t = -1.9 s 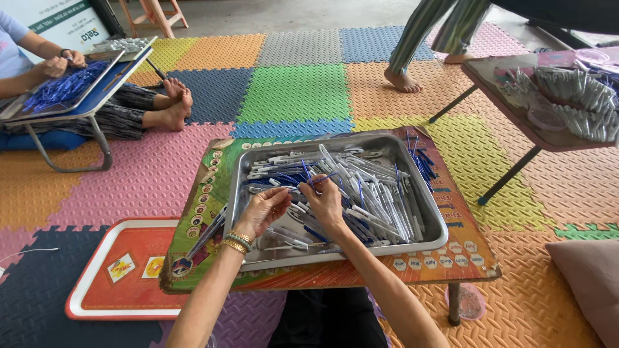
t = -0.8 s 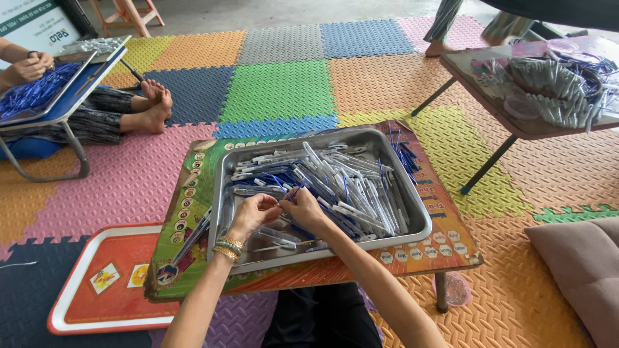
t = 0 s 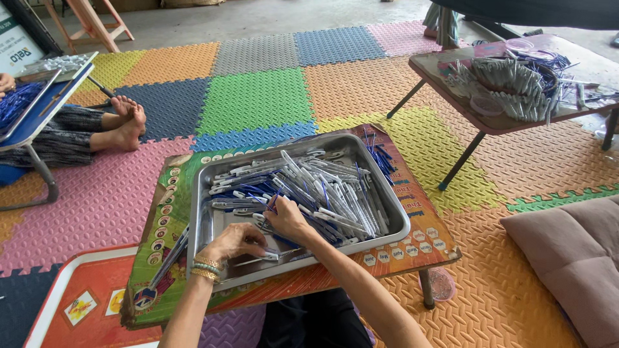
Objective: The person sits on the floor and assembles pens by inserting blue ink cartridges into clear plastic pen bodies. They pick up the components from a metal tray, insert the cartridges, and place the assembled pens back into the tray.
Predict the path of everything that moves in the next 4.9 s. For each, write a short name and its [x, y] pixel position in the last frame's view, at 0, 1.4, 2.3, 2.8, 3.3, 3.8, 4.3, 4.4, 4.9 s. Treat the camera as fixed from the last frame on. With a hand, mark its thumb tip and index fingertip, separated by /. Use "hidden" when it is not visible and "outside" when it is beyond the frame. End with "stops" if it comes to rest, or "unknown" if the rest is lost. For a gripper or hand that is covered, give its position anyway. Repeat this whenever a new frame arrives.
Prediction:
clear pen with white clip: hidden [235, 212] [255, 203] [254, 206] [256, 207] [256, 206] [254, 202] [253, 202] [218, 195]
small bunch of blue ink refills: [272, 203] [264, 210] [290, 177] [287, 176] [278, 187] [274, 177] [270, 189] [269, 191] hidden
left hand: [267, 256]/[267, 246] [248, 219]/[243, 211] [269, 201]/[270, 194] [273, 204]/[271, 198] [272, 205]/[273, 200] [273, 206]/[273, 200] [268, 201]/[269, 193] [261, 199]/[266, 194] [218, 183]/[219, 176]
right hand: [265, 215]/[267, 210] [257, 225]/[261, 219] [280, 181]/[282, 180] [277, 183]/[280, 182] [264, 196]/[270, 193] [272, 183]/[275, 182] [266, 196]/[268, 188] [268, 198]/[268, 190] [277, 202]/[278, 197]

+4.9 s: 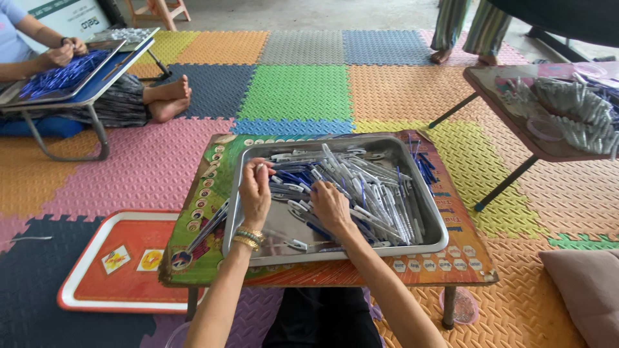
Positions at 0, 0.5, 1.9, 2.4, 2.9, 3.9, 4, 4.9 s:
clear pen with white clip: [260, 178] [275, 182] [270, 185] [270, 187] [268, 191] [268, 190] [270, 189] [283, 184]
thin blue ink refills: hidden hidden [302, 168] [288, 186] [291, 182] [298, 176] [301, 176] [321, 167]
left hand: [263, 166]/[264, 160] [275, 169]/[271, 160] [270, 168]/[270, 161] [279, 172]/[274, 166] [276, 171]/[274, 168] [277, 170]/[276, 168] [276, 170]/[276, 168] [295, 179]/[296, 176]
right hand: [311, 194]/[313, 189] [308, 186]/[305, 182] [303, 177]/[308, 175] [286, 192]/[289, 190] [501, 142]/[532, 148] [291, 186]/[291, 178] [293, 190]/[292, 183] [311, 169]/[304, 169]

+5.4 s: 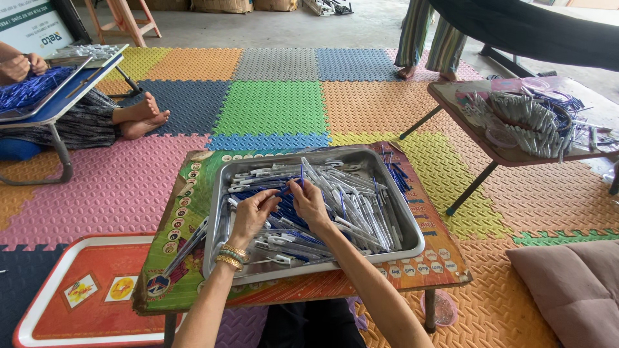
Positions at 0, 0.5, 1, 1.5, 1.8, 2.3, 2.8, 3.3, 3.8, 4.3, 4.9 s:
clear pen with white clip: [262, 203] [264, 206] [264, 206] [266, 206] [268, 205] [264, 203] [264, 201] [262, 209] [267, 203] [226, 200] [192, 232]
thin blue ink refills: [302, 177] [295, 181] [298, 181] [302, 178] [297, 182] [287, 188] [286, 188] [274, 198] [275, 198] [277, 225] hidden
left hand: [280, 198]/[280, 193] [283, 203]/[282, 197] [284, 204]/[284, 197] [284, 206]/[284, 198] [283, 203]/[285, 195] [284, 199]/[278, 195] [272, 197]/[275, 187] [259, 188]/[255, 176] [266, 187]/[263, 174] [223, 174]/[224, 168] [204, 219]/[203, 213]
right hand: [293, 182]/[288, 184] [288, 186]/[288, 183] [286, 186]/[287, 183] [290, 183]/[293, 186] [286, 188]/[289, 193] [281, 194]/[281, 199] [279, 194]/[278, 190] [268, 214]/[268, 205] [269, 214]/[269, 207] [268, 237]/[275, 227] [277, 233]/[281, 226]

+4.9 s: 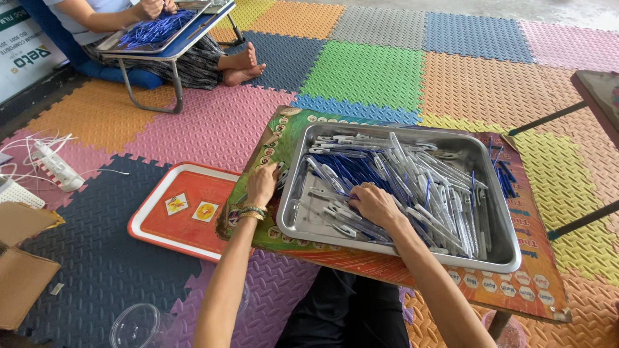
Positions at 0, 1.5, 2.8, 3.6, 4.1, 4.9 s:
clear pen barrel with white clip: hidden [338, 174] [335, 166] [339, 173] [336, 172] [324, 167]
left hand: [282, 172]/[282, 166] [336, 181]/[334, 171] [336, 142]/[334, 140] [359, 181]/[350, 179] [356, 181]/[352, 178] [331, 159]/[331, 147]
right hand: [347, 202]/[353, 197] [353, 197]/[358, 196] [359, 197]/[359, 196] [360, 208]/[362, 202] [366, 191]/[366, 188] [364, 201]/[366, 190]

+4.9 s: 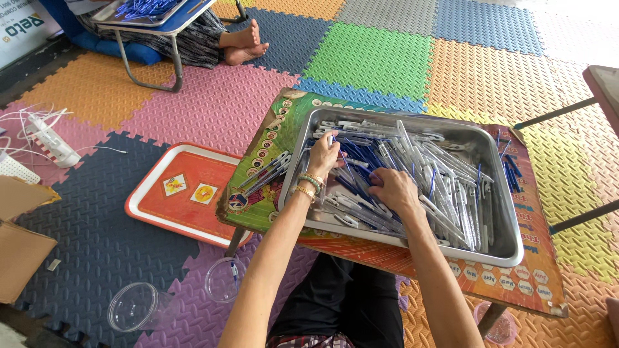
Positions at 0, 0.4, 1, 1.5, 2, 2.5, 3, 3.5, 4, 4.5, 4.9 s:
clear pen barrel with white clip: [329, 153] [336, 158] [339, 158] [337, 156] [338, 158] [339, 159] [336, 155] [330, 167] stops
left hand: [336, 144]/[336, 132] [343, 160]/[348, 155] [346, 157]/[348, 152] [342, 154]/[345, 147] [342, 156]/[345, 150] [342, 157]/[345, 151] [343, 151]/[345, 145] [340, 139]/[340, 134] [340, 138]/[340, 133] [334, 131]/[334, 126] [341, 134]/[340, 129]
right hand: [368, 188]/[370, 178] [382, 186]/[380, 176] [378, 201]/[374, 196] [377, 202]/[379, 197] [379, 198]/[381, 194] [371, 198]/[371, 196] [367, 195]/[368, 193] [365, 185]/[363, 180] stops

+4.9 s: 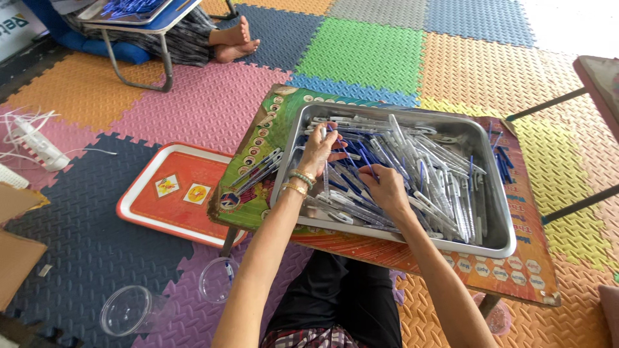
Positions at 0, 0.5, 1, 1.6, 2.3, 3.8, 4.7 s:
clear pen barrel with white clip: [325, 161] [323, 156] [326, 159] [342, 145] [359, 156] [339, 134] [350, 138]
blue ink refills: [368, 164] [369, 167] [366, 164] [365, 158] [412, 138] hidden [391, 138]
left hand: [336, 129]/[335, 124] [335, 127]/[334, 121] [339, 129]/[338, 123] [358, 137]/[358, 130] [375, 160]/[375, 150] [351, 123]/[352, 111] [364, 138]/[363, 127]
right hand: [362, 176]/[359, 170] [360, 175]/[359, 169] [358, 172]/[357, 167] [359, 167]/[360, 163] [389, 142]/[390, 142] [346, 186]/[346, 184] [381, 152]/[378, 146]

